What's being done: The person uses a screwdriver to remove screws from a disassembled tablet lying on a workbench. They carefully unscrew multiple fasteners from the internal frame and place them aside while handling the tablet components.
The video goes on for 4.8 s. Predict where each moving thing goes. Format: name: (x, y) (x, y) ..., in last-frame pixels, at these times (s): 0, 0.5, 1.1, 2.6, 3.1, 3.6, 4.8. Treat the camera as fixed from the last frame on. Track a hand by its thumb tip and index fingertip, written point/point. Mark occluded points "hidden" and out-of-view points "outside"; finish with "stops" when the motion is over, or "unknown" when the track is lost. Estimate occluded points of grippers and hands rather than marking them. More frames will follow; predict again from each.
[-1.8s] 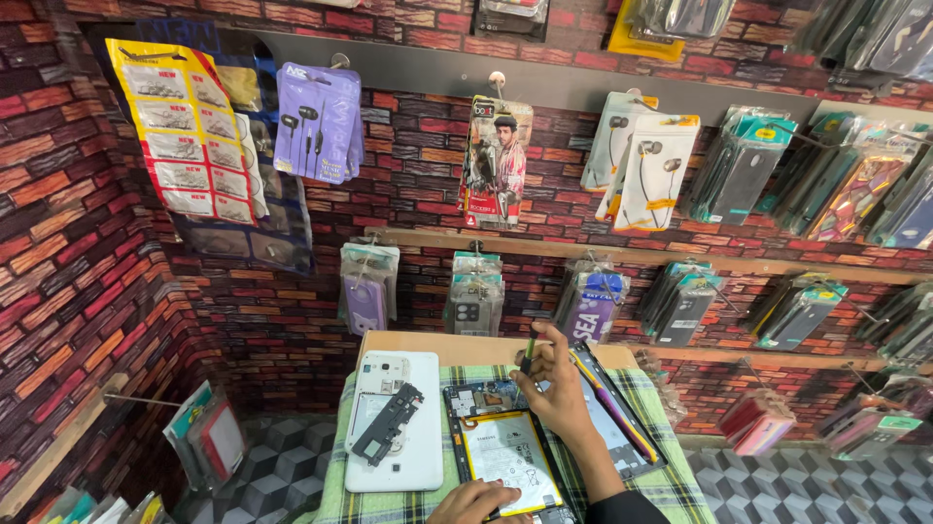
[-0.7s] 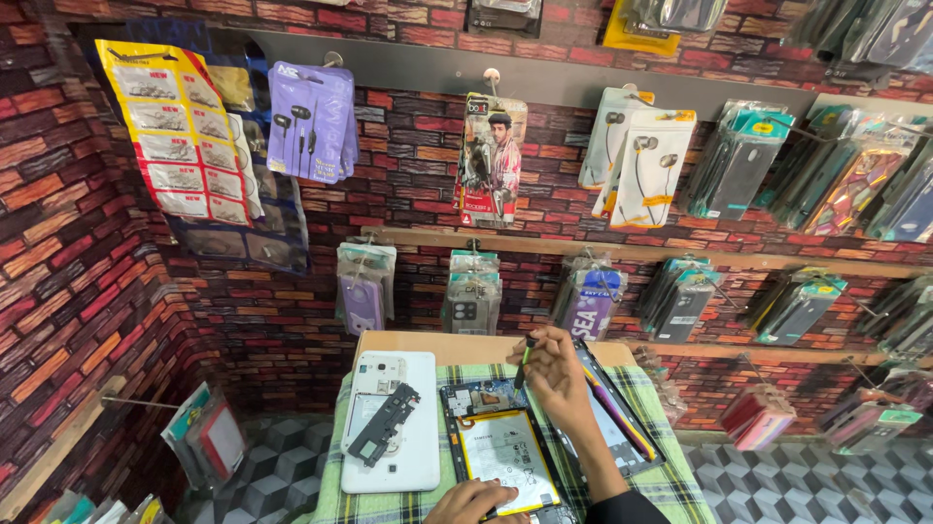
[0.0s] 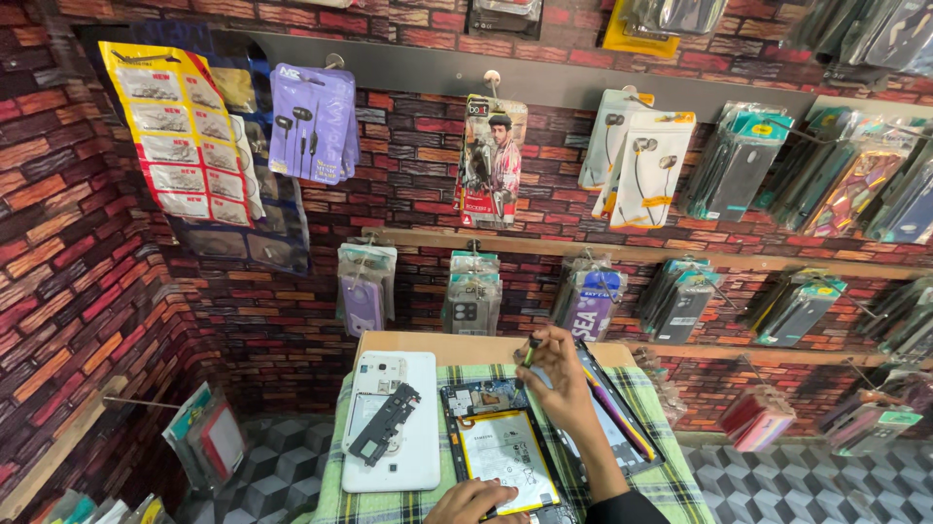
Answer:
green and black precision screwdriver: (528, 357) (529, 356) (534, 354) (529, 349) (514, 355) (512, 354) (504, 355)
right hand: (517, 373)/(533, 339) (518, 372)/(531, 335) (527, 368)/(542, 333) (514, 364)/(542, 329) (504, 367)/(533, 324) (502, 369)/(526, 324) (500, 362)/(515, 330)

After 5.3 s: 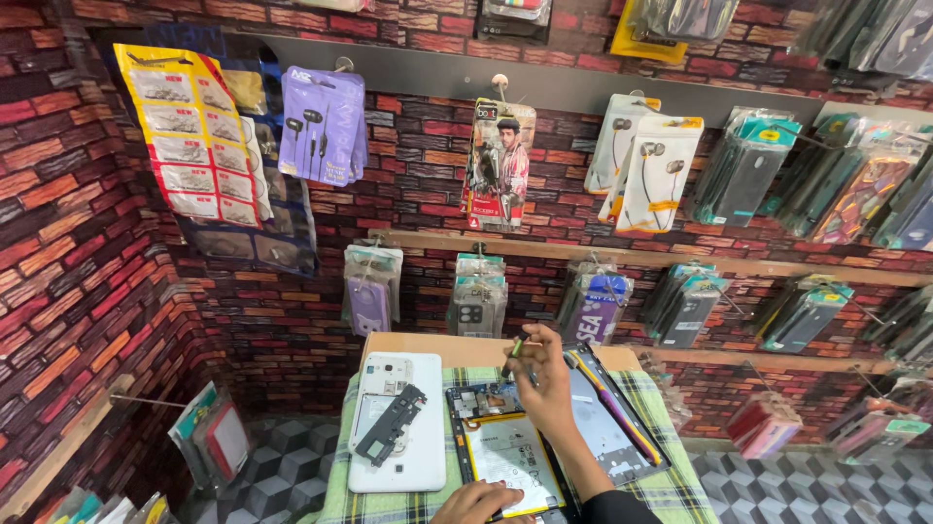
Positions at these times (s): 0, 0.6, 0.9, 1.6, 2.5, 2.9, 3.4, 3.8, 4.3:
green and black precision screwdriver: (512, 358) (511, 357) (515, 353) (555, 345) (510, 354) (507, 353) (506, 354) (503, 348) (490, 352)
right hand: (510, 365)/(524, 329) (502, 369)/(524, 328) (506, 368)/(527, 326) (546, 356)/(552, 349) (504, 371)/(541, 323) (498, 369)/(525, 323) (497, 369)/(524, 323) (490, 366)/(517, 317) (486, 369)/(498, 326)

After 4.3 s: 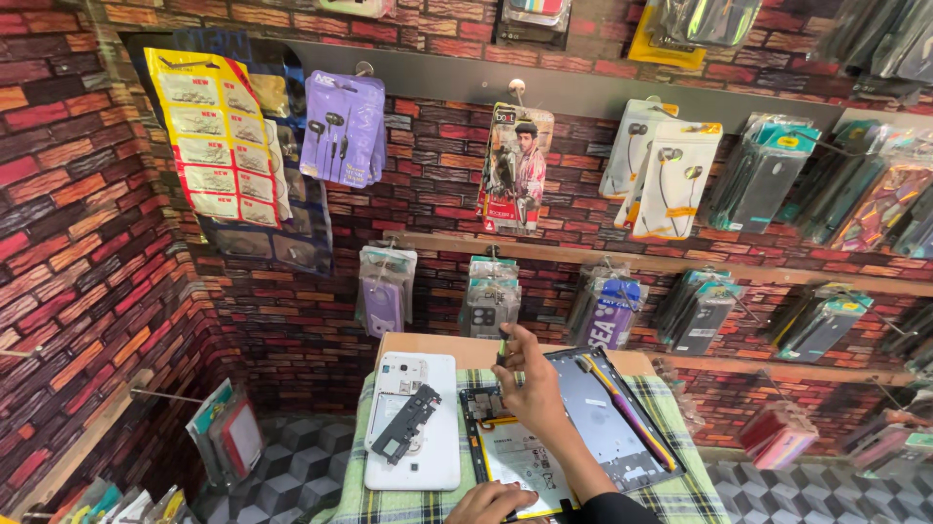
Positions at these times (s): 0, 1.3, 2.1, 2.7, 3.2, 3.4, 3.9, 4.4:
green and black precision screwdriver: (501, 354) (518, 354) (528, 351) (569, 341) (584, 338) (559, 342) (478, 349) (481, 350)
right hand: (497, 370)/(510, 328) (509, 371)/(532, 329) (526, 363)/(550, 324) (560, 358)/(561, 348) (570, 345)/(572, 346) (545, 346)/(545, 330) (465, 369)/(490, 316) (471, 367)/(496, 319)

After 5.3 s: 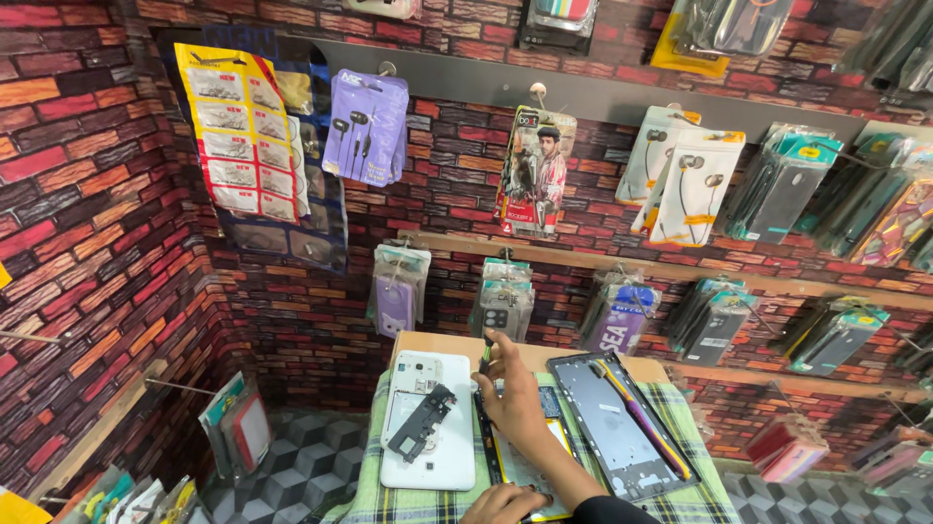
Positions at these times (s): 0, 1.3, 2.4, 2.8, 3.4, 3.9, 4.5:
green and black precision screwdriver: (485, 358) (498, 360) (502, 359) (543, 348) (603, 350) (609, 352) (578, 356)
right hand: (479, 379)/(494, 332) (494, 366)/(513, 340) (504, 374)/(518, 336) (542, 353)/(572, 320) (592, 361)/(602, 341) (593, 364)/(602, 363) (565, 362)/(565, 358)

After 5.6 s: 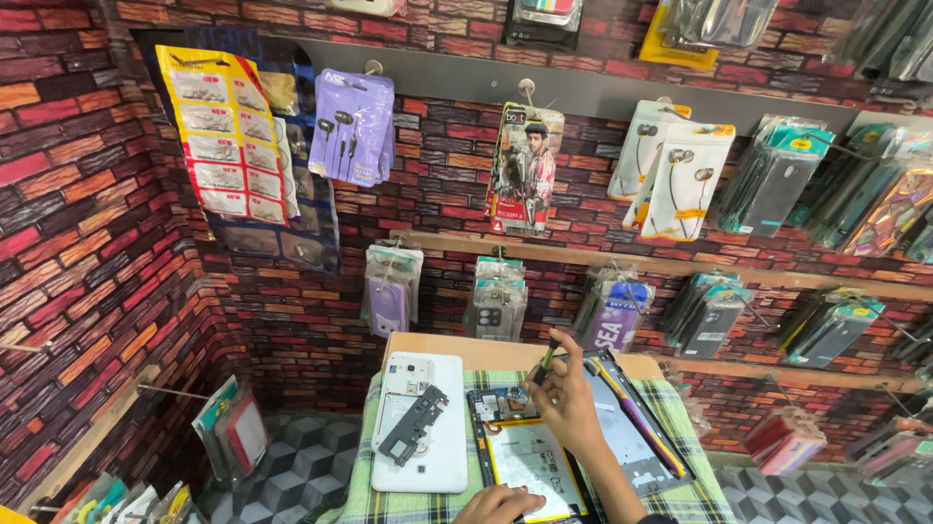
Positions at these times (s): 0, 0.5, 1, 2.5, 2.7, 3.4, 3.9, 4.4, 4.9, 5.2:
green and black precision screwdriver: (544, 365) (544, 366) (536, 374) (540, 371) (541, 371) (543, 368) (544, 370) (584, 360) (587, 358) (606, 355)
right hand: (531, 384)/(554, 333) (529, 385)/(554, 333) (522, 387)/(541, 350) (529, 388)/(551, 350) (532, 388)/(552, 350) (535, 389)/(551, 349) (536, 386)/(555, 351) (582, 364)/(608, 337) (576, 371)/(578, 348) (587, 364)/(589, 360)

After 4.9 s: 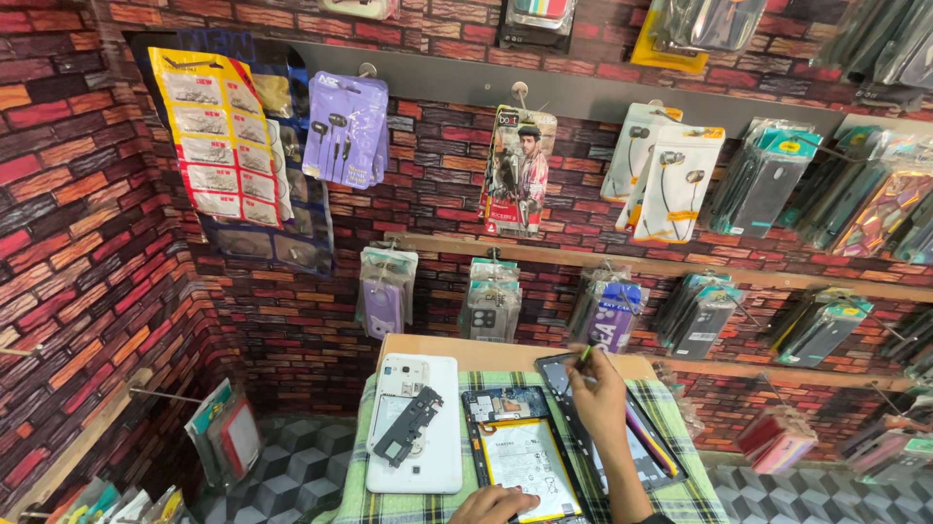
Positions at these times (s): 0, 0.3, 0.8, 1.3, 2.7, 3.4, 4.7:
green and black precision screwdriver: (582, 358) (600, 354) (599, 353) (526, 374) (513, 378) stops
right hand: (570, 371)/(572, 348) (582, 364)/(584, 359) (579, 355)/(579, 357) (512, 395)/(546, 335) (495, 400)/(527, 346) (498, 404)/(510, 355) (514, 393)/(529, 355)

